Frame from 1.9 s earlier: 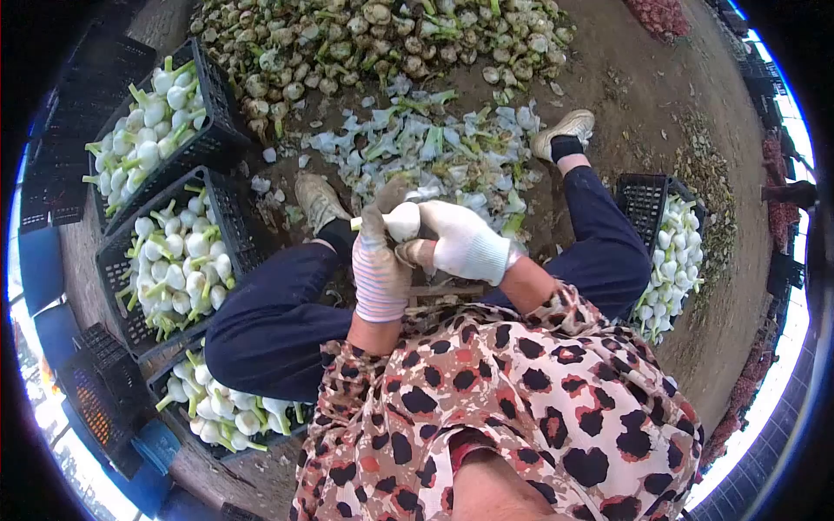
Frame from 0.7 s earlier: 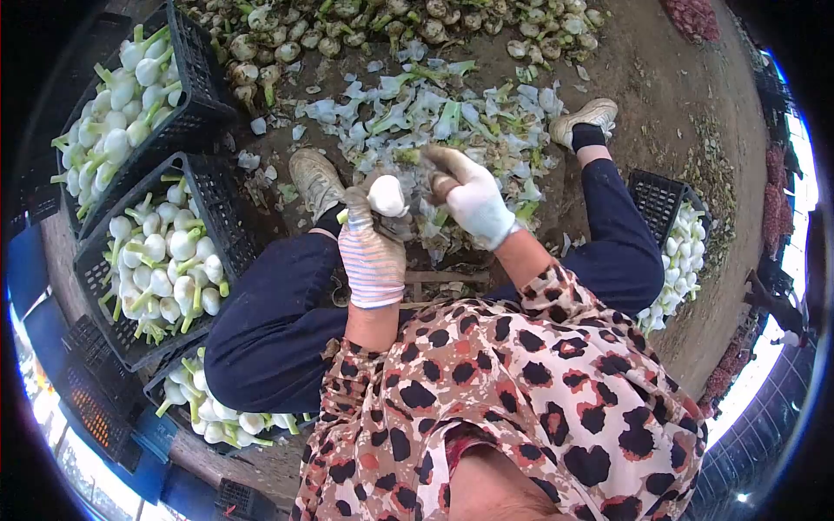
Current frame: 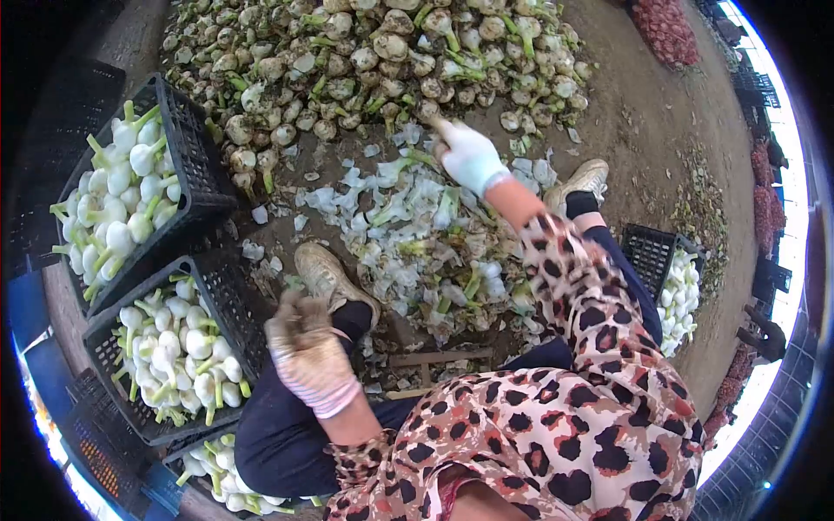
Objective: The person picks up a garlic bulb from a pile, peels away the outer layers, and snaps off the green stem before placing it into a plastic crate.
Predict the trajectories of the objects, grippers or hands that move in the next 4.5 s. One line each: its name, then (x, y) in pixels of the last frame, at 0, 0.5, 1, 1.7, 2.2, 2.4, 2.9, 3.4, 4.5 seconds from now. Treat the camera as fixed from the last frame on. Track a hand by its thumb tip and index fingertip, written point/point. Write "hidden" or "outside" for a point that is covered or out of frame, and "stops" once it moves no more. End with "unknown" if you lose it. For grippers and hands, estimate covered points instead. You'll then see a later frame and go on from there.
garlic bulb with green stem: (427, 112) (392, 212) (434, 328) (463, 359) (498, 404) (472, 372) (464, 372) (443, 357) (411, 358)
left hand: (264, 325)/(282, 311) (389, 282)/(358, 253) (466, 355)/(417, 296) (435, 385)/(442, 335) (507, 440)/(477, 344) (489, 410)/(462, 330) (472, 377)/(457, 330) (423, 358)/(425, 320) (399, 356)/(388, 306)
right hand: (444, 144)/(435, 121) (428, 198)/(421, 184) (458, 326)/(441, 293) (489, 349)/(478, 330) (486, 299)/(482, 268) (516, 316)/(508, 272) (486, 354)/(478, 344) (501, 288)/(500, 276) (435, 367)/(433, 353)

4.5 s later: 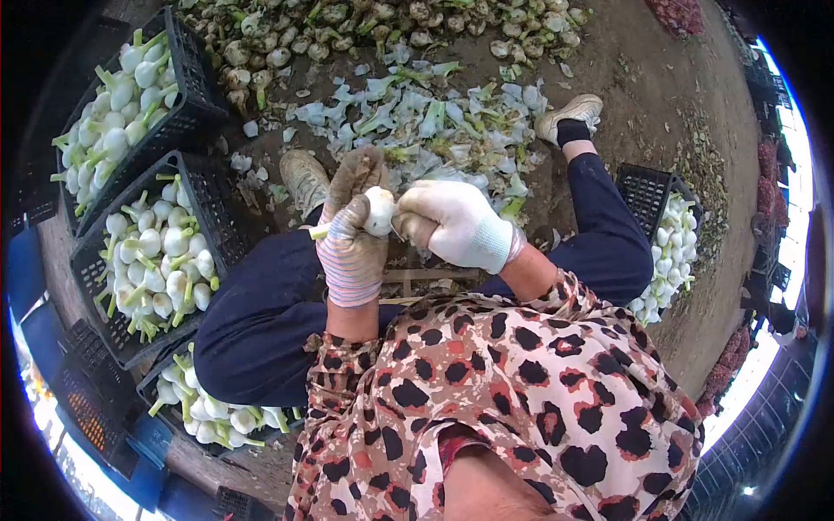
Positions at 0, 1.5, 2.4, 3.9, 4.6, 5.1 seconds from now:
garlic bulb with green stem: (375, 211) (332, 206) hidden hidden hidden hidden
garlic bulb with green stem: hidden hidden hidden (376, 151) (420, 200) (434, 216)
left hand: (360, 199)/(354, 155) (307, 194)/(317, 163) (357, 155)/(356, 142) (388, 173)/(355, 129) (435, 221)/(396, 174) (441, 231)/(413, 188)
right hand: (402, 225)/(401, 214) (384, 311)/(359, 304) (380, 177)/(350, 159) (433, 140)/(420, 99) (451, 197)/(426, 171) (463, 204)/(447, 186)

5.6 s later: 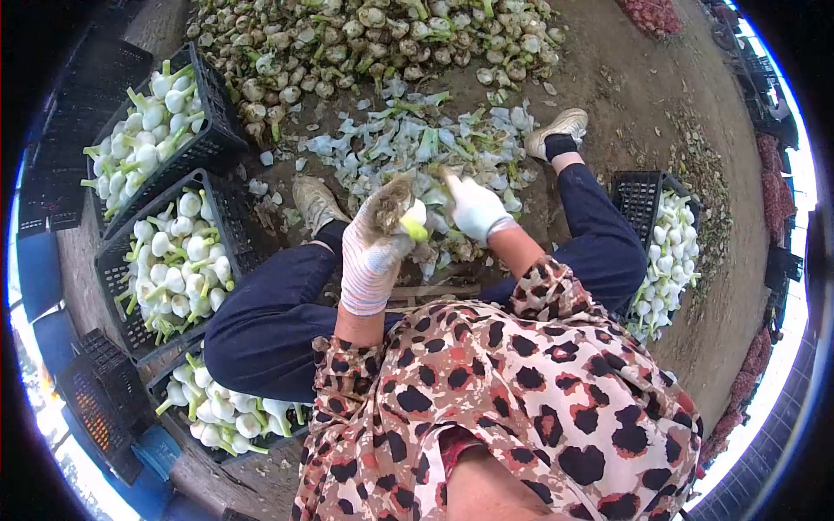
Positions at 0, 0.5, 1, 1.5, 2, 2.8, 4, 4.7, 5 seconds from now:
garlic bulb with green stem: (409, 216) (415, 201) (416, 196) (401, 207) (404, 205) (398, 233) (387, 218) hidden hidden
left hand: (408, 238)/(402, 186) (398, 211)/(399, 179) (410, 218)/(400, 191) (379, 196)/(387, 193) (390, 207)/(396, 183) (380, 203)/(395, 202) (375, 193)/(369, 183) (381, 209)/(366, 198) (380, 205)/(382, 200)
right hand: (445, 203)/(444, 176) (439, 196)/(426, 167) (435, 220)/(425, 174) (411, 231)/(407, 181) (422, 228)/(417, 185) (415, 250)/(414, 221) (392, 237)/(387, 205) (397, 55)/(405, 48) (435, 40)/(447, 42)

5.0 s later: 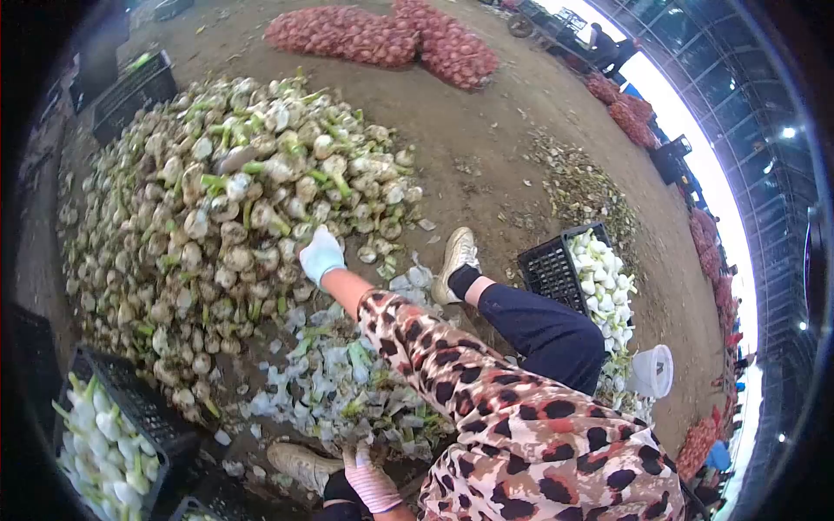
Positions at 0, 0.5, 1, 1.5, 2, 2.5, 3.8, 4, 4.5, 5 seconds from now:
garlic bulb with green stem: hidden (372, 447) (432, 478) (455, 484) (457, 503) (440, 497) (456, 494) (455, 496) (457, 492) (436, 490)
left hand: (361, 446)/(355, 435) (392, 454)/(338, 436) (447, 479)/(391, 469) (485, 492)/(439, 478) (475, 495)/(427, 497) (440, 509)/(420, 484) (476, 490)/(432, 481) (477, 494)/(441, 481) (470, 490)/(440, 476) (435, 489)/(407, 467)
right hand: (305, 245)/(316, 238) (382, 430)/(362, 415) (455, 489)/(428, 471) (465, 474)/(446, 472) (477, 484)/(461, 480) (483, 482)/(463, 486) (480, 500)/(455, 480) (479, 490)/(457, 474) (474, 477)/(458, 475) (468, 478)/(453, 474)

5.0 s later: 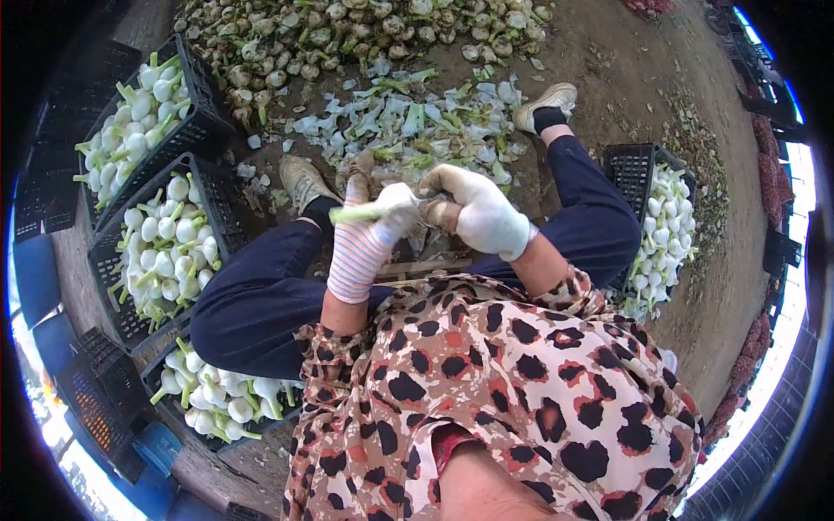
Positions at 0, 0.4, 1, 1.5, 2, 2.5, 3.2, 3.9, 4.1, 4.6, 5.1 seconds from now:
garlic bulb with green stem: (395, 204) (370, 204) (149, 243) hidden hidden hidden hidden hidden hidden hidden hidden
garlic bulb with green stem: hidden hidden hidden (393, 20) (389, 91) (378, 146) (404, 178) (411, 192) (434, 207) (442, 183) (434, 203)
left hand: (394, 197)/(386, 173) (353, 201)/(352, 162) (173, 255)/(168, 217) (376, 166)/(376, 158) (371, 169)/(359, 156) (400, 185)/(365, 136) (423, 206)/(384, 151) (424, 196)/(398, 160) (440, 217)/(410, 159) (419, 207)/(411, 175) (409, 212)/(398, 202)
right hand: (432, 210)/(422, 193) (458, 167)/(456, 148) (432, 169)/(436, 157) (405, 46)/(388, 34) (396, 93)/(391, 86) (393, 141)/(389, 145) (428, 175)/(410, 162) (442, 169)/(442, 157) (439, 155)/(443, 143) (451, 200)/(436, 153) (454, 218)/(425, 175)

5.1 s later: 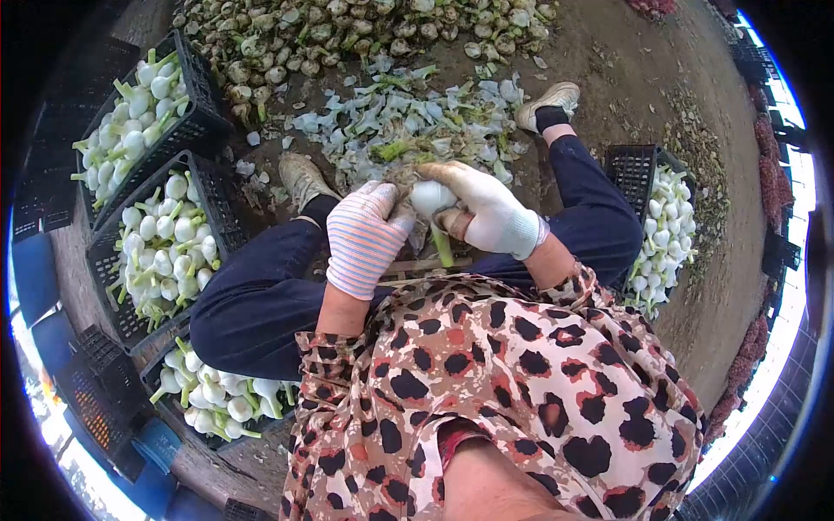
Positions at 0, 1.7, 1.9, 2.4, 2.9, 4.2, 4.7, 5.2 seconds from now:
garlic bulb with green stem: (431, 199) (165, 108) (97, 72) (97, 72) hidden hidden hidden hidden
garlic bulb with green stem: hidden hidden hidden outside (376, 147) (474, 199) (458, 214) (482, 217)
left hand: (406, 208)/(396, 198) (351, 176)/(362, 164) (394, 176)/(405, 186) (418, 171)/(422, 171) (387, 148)/(377, 129) (496, 226)/(455, 152) (417, 195)/(463, 182) (522, 259)/(472, 166)
right hand: (451, 214)/(423, 172) (206, 153)/(182, 111) (273, 102)/(278, 88) outside (421, 166)/(402, 129) (515, 184)/(487, 158) (504, 206)/(486, 183) (498, 173)/(493, 149)

